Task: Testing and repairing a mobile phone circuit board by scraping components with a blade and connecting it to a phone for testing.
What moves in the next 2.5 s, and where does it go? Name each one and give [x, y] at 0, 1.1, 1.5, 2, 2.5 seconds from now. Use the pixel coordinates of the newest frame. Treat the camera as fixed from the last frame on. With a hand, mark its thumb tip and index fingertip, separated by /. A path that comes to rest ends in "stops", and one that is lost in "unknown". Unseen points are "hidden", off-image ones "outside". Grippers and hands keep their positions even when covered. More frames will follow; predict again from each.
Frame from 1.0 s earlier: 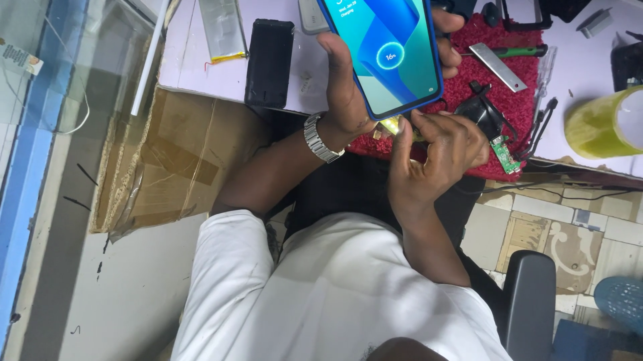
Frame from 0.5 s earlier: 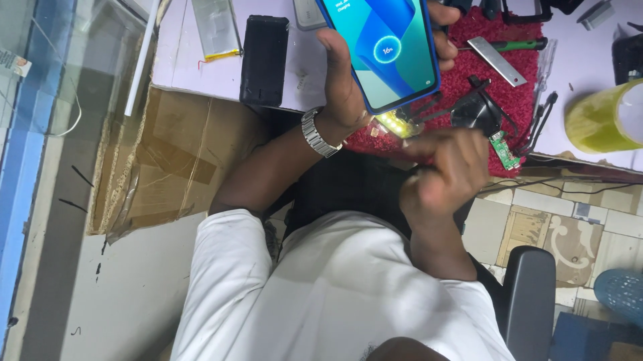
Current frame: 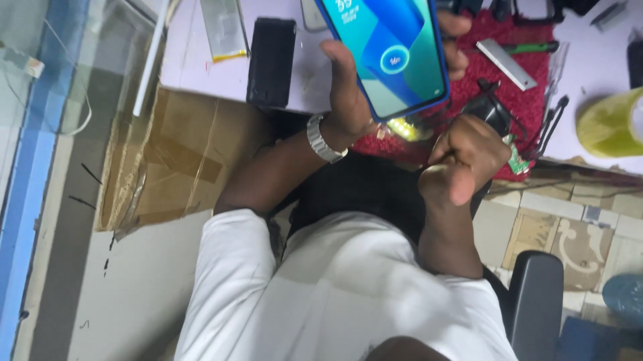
small circuit board with glowing LEDs: [406, 128] [406, 128] [407, 131] [406, 133] [400, 144]
right hand: [463, 201]/[437, 168] [423, 138]/[436, 172] [404, 138]/[428, 125] [408, 141]/[430, 117] [416, 148]/[433, 123]

